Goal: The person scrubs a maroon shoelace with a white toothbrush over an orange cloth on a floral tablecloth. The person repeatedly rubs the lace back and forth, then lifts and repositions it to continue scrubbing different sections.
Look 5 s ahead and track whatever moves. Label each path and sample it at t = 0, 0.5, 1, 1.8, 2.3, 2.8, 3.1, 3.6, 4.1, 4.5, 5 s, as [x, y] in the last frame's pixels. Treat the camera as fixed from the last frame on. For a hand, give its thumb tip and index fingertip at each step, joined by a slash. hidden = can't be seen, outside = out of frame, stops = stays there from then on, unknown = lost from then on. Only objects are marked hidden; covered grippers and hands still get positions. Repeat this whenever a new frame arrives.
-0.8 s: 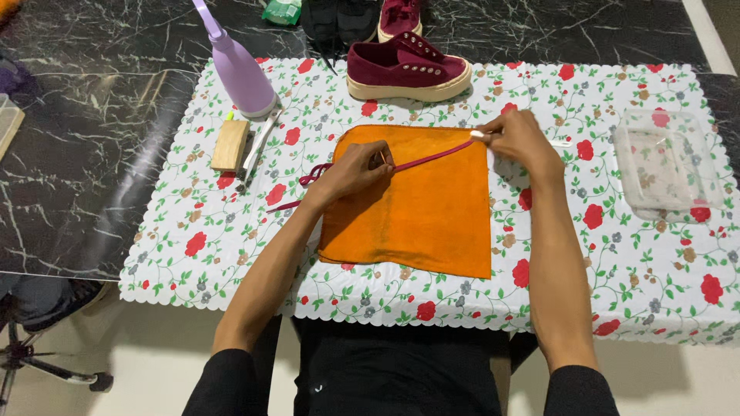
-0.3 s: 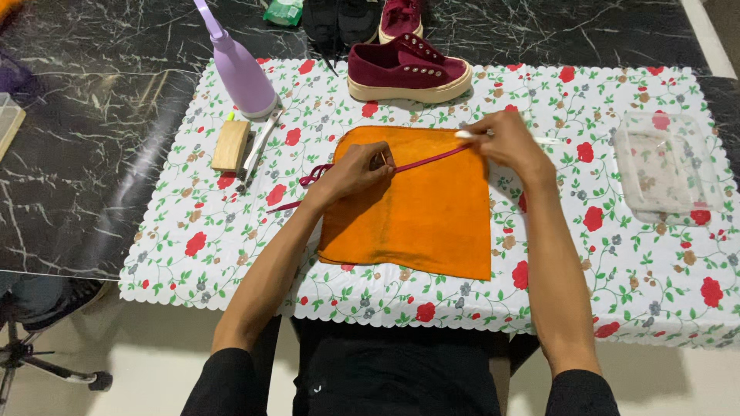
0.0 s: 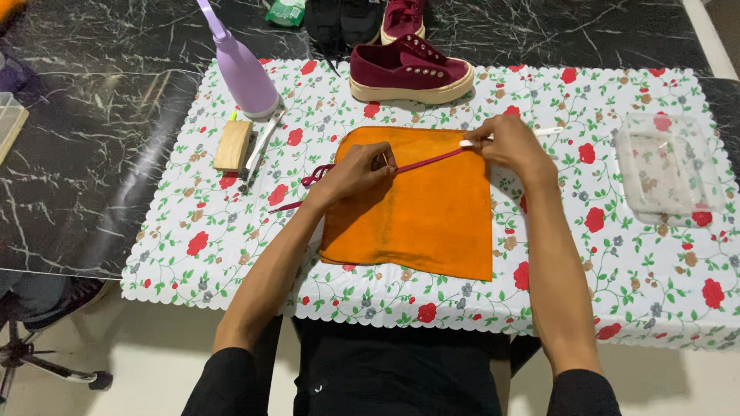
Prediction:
maroon shoelace: [400, 170] [398, 169] [397, 169] [394, 168] [367, 177] [367, 130] [387, 105] [429, 113] [455, 123] [433, 132] [434, 122]
white toothbrush: [511, 136] [462, 146] [449, 151] [512, 134] [510, 137] [494, 144] [472, 124] [449, 128] [501, 105] [456, 140] [448, 144]
left hand: [391, 173]/[392, 168] [392, 170]/[393, 165] [391, 171]/[393, 167] [386, 168]/[387, 162] [353, 186]/[347, 173] [379, 134]/[378, 122] [405, 90]/[398, 83] [444, 104]/[435, 95] [411, 144]/[406, 155] [424, 131]/[421, 136] [434, 106]/[429, 112]
right hand: [477, 149]/[467, 142] [433, 158]/[423, 151] [422, 166]/[409, 158] [479, 132]/[469, 128] [483, 143]/[483, 141] [474, 146]/[465, 139] [436, 124]/[436, 121] [421, 121]/[426, 128] [468, 92]/[468, 98] [453, 144]/[424, 113] [422, 138]/[414, 114]

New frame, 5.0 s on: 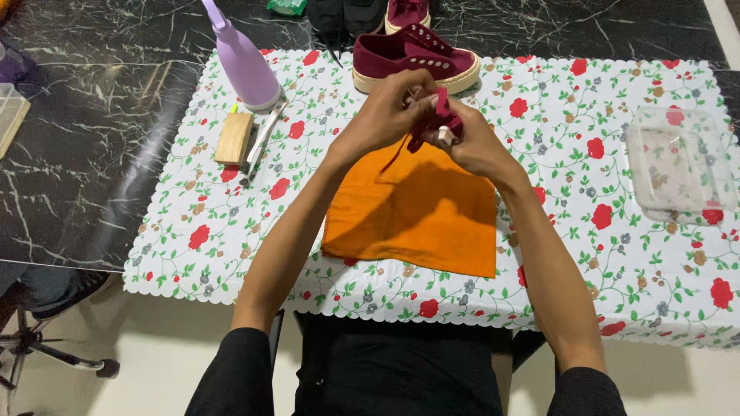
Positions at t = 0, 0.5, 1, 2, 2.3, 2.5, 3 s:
maroon shoelace: [437, 116] [459, 96] [431, 110] [442, 107] [479, 81] [493, 69] [489, 101]
white toothbrush: [451, 138] [479, 112] [459, 134] [473, 129] [507, 100] [535, 83] [536, 111]
left hand: [437, 98]/[432, 104] [439, 120]/[432, 101] [429, 124]/[428, 125] [440, 108]/[448, 104] [453, 108]/[448, 77] [455, 96]/[460, 85] [460, 98]/[468, 94]
right hand: [425, 132]/[416, 107] [441, 102]/[440, 104] [433, 118]/[442, 122] [461, 124]/[446, 108] [485, 94]/[490, 89] [517, 80]/[500, 64] [512, 116]/[499, 103]

